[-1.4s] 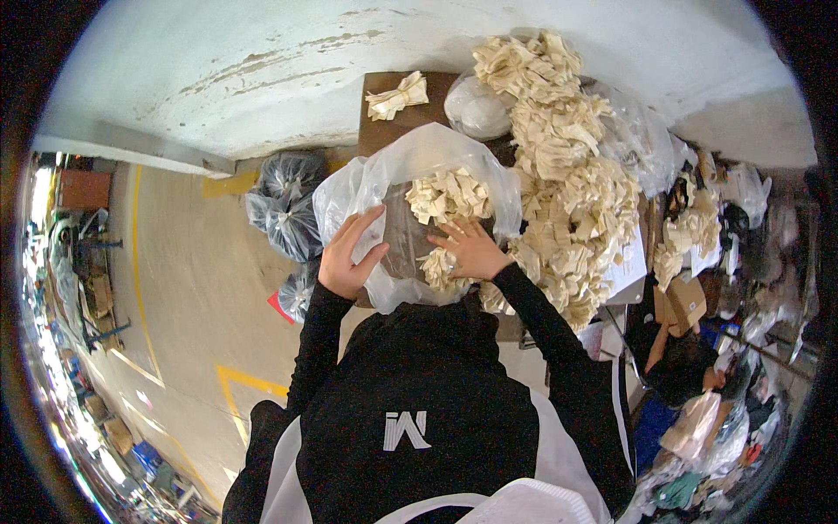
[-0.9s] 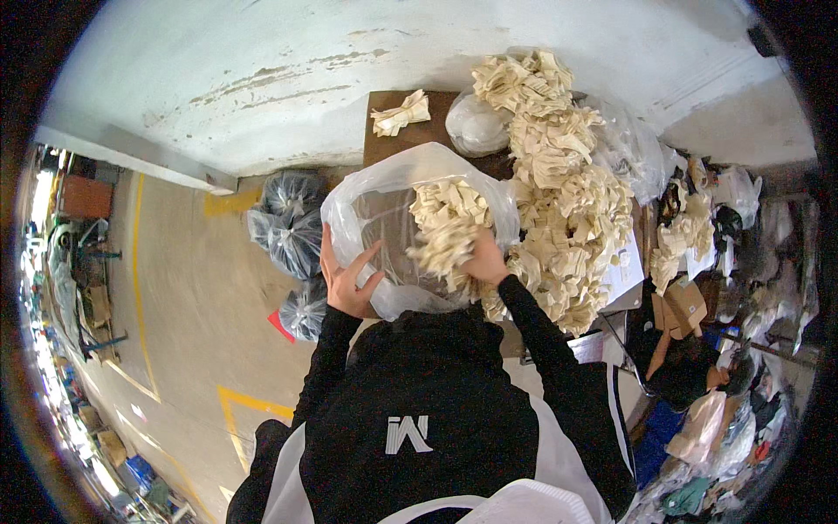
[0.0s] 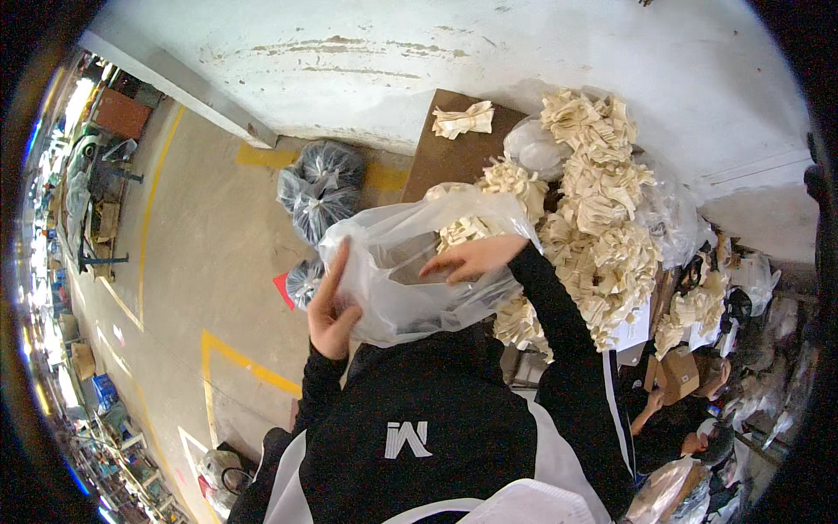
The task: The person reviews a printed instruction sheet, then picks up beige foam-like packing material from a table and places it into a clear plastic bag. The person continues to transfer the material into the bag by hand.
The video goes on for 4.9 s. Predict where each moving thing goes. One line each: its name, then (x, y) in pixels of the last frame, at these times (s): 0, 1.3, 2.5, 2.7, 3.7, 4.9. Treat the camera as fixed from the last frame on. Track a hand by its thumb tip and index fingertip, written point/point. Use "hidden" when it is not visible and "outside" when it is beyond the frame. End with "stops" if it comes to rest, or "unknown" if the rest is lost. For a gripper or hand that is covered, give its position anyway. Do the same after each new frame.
clear plastic bag: (419, 269) (404, 239) (445, 275) (432, 281) (396, 254) (452, 288)
large bundle of beige strips: (465, 242) (459, 285) (530, 313) (549, 297) (525, 167) (525, 167)
left hand: (348, 316)/(336, 253) (384, 281)/(387, 233) (427, 258)/(448, 236) (399, 291)/(417, 266) (378, 309)/(360, 218) (399, 280)/(416, 236)
right hand: (452, 287)/(424, 275) (489, 272)/(478, 269) (610, 315)/(630, 298) (585, 292)/(602, 272) (432, 281)/(436, 270) (609, 349)/(607, 322)

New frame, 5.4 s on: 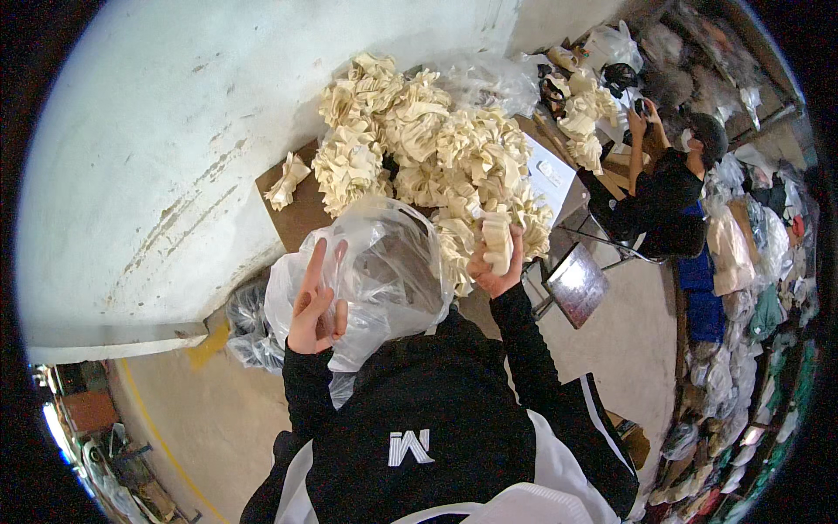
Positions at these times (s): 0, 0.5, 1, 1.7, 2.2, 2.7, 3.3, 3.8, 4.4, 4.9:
clear plastic bag: (364, 278) (363, 273) (324, 291) (321, 288) (348, 250) (345, 251) (350, 248) (358, 267) (366, 250) (352, 257)
small stack of beige strips: (496, 242) (456, 241) (382, 231) (400, 231) (355, 263) stops
small stack of beige strips: hidden hidden hidden hidden hidden (458, 202) (364, 245) (333, 289) stops
left hand: (330, 287)/(322, 243) (355, 277)/(335, 235) (371, 254)/(362, 243) (394, 252)/(372, 246) (348, 265)/(330, 233) (283, 277)/(276, 248) (300, 277)/(286, 245) (277, 296)/(264, 262) (287, 298)/(283, 262) (277, 309)/(275, 276)
right hand: (516, 225)/(482, 220) (477, 213)/(442, 216) (395, 248)/(379, 220) (420, 229)/(392, 215) (395, 288)/(385, 276) (457, 214)/(464, 183) (407, 253)/(395, 235) (417, 305)/(418, 308) (452, 201)/(444, 169) (459, 188)/(457, 159)

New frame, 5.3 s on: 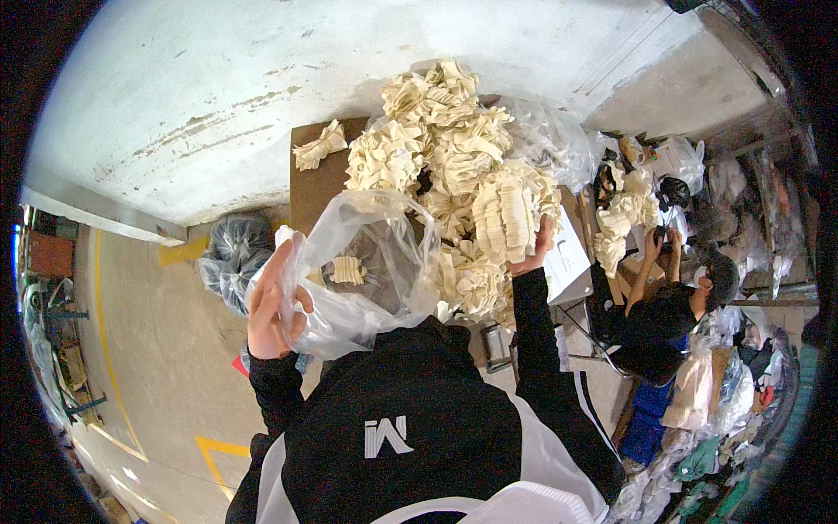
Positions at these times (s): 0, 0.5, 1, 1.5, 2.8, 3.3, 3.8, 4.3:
clear plastic bag: (360, 272) (356, 284) (314, 277) (330, 271) (371, 276) (369, 276) (376, 273) (360, 279)
thick stack of beige strips: (505, 216) (486, 293) (396, 257) (391, 266) (352, 306) stops
thick stack of beige strips: hidden hidden hidden hidden hidden (537, 251) (419, 256) (345, 240)
left hand: (275, 285)/(287, 242) (291, 300)/(302, 258) (397, 291)/(370, 230) (369, 267)/(360, 239) (295, 297)/(306, 250) (291, 296)/(301, 250) (308, 286)/(315, 237) (275, 313)/(284, 259)
right hand: (542, 223)/(524, 207) (532, 299)/(500, 252) (426, 233)/(387, 232) (415, 251)/(382, 249) (543, 257)/(571, 265) (520, 245)/(565, 249) (450, 263)/(457, 244) (501, 210)/(521, 187)

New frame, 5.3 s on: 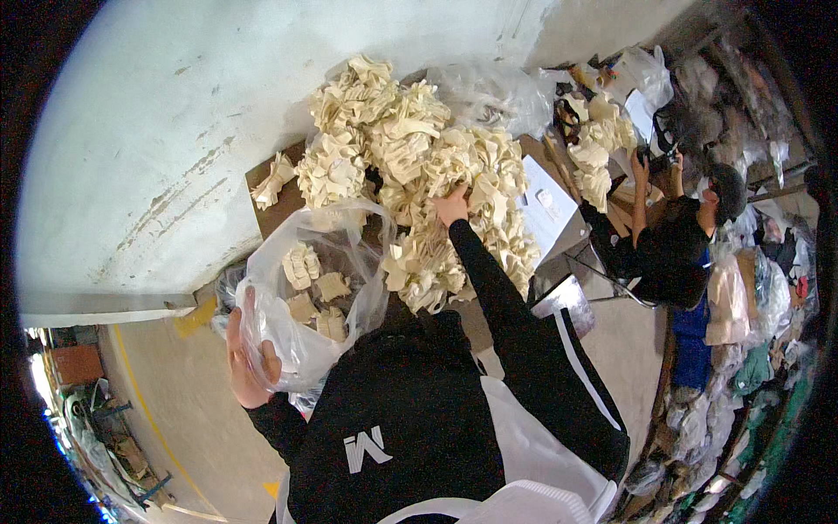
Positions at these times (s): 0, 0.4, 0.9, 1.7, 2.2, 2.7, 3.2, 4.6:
large bundle of beige strips: (474, 164) (479, 163) (480, 171) (480, 171) (485, 168) (524, 174) (535, 182) (564, 180)
left hand: (236, 342)/(239, 301) (239, 344)/(243, 294) (235, 333)/(240, 280) (230, 335)/(236, 290) (230, 337)/(233, 296) (230, 336)/(230, 292) (230, 310)/(224, 280) (209, 316)/(205, 285)
right hand: (430, 195)/(468, 183) (443, 181)/(447, 181) (425, 230)/(423, 218) (421, 228)/(420, 204) (467, 196)/(481, 161) (548, 198)/(555, 193) (518, 197)/(537, 179) (454, 270)/(470, 233)

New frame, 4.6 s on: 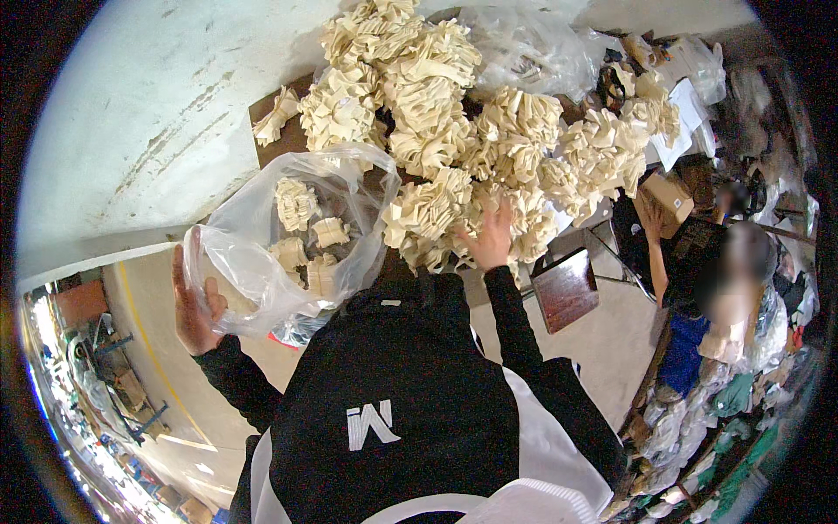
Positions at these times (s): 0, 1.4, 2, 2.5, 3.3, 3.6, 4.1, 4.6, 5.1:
clear plastic bag: (291, 238) (281, 246) (285, 244) (279, 249) (278, 250) (276, 248) (284, 245) (283, 267) (270, 283)
large bundle of beige strips: (340, 110) (340, 110) (340, 110) (340, 110) (340, 110) (340, 110) (340, 110) (338, 115) (295, 173)
large bundle of beige strips: (428, 75) (428, 75) (428, 75) (428, 75) (441, 68) (441, 62) (452, 51) (448, 64) (448, 64)
left hand: (190, 276)/(188, 241) (177, 287)/(169, 261) (172, 281)/(171, 255) (182, 302)/(182, 265) (196, 322)/(192, 297) (197, 322)/(188, 303) (207, 289)/(189, 281) (206, 389)/(196, 358) (217, 415)/(201, 377)
right hand: (461, 230)/(484, 195) (508, 252)/(518, 251) (468, 270)/(483, 265) (475, 196)/(482, 186) (411, 124)/(392, 111) (465, 91)/(447, 67) (503, 28)/(490, 6) (357, 113)/(365, 71) (272, 197)/(266, 190)

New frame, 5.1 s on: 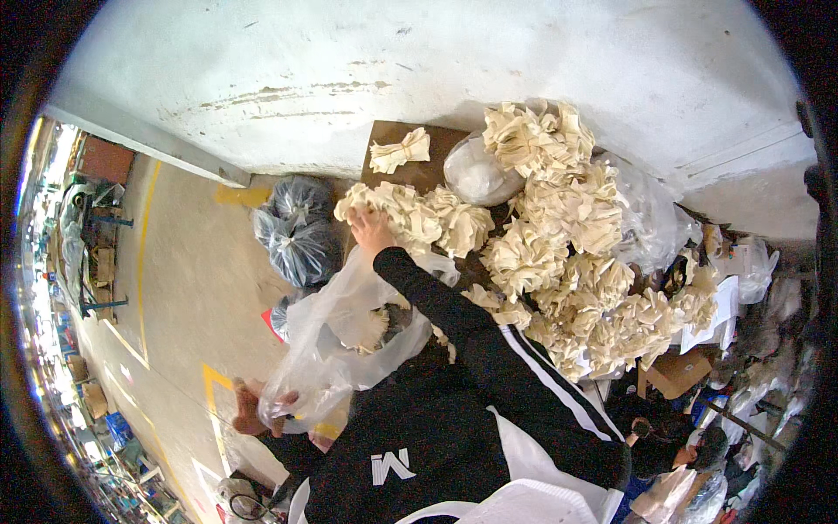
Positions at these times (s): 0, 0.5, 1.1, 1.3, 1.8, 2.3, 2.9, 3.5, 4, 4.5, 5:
clear plastic bag: (347, 334) (338, 341) (338, 322) (339, 327) (341, 327) (345, 322) (344, 323) (344, 323) (355, 315) (362, 317) (363, 317)
large bundle of beige strips: (390, 216) (403, 198) (438, 180) stops
large bundle of beige strips: (574, 207) (574, 207) (574, 207) (574, 207) (574, 207) (574, 207) (574, 207) (570, 201) (524, 157) (475, 232) (475, 232)
round bundle of beige strips: (526, 254) (526, 254) (526, 254) (519, 264) (529, 260) (534, 287) (552, 313) (515, 286) stops
left hand: (236, 424)/(236, 385) (215, 433)/(199, 399) (208, 404)/(193, 338) (206, 406)/(192, 342) (204, 405)/(194, 339) (201, 402)/(195, 336) (197, 401)/(193, 337) (200, 398)/(197, 333) (201, 378)/(203, 309) (209, 384)/(208, 317) (218, 402)/(207, 332)
right hand: (357, 225)/(354, 214) (401, 213)/(398, 198) (473, 238)/(483, 206) (505, 268)/(526, 239) (517, 260)/(548, 248) (539, 303)/(538, 297) (561, 313)/(551, 302) (598, 241)/(602, 244) (462, 180)/(505, 167) (539, 246)/(556, 244) (536, 241)/(561, 238)

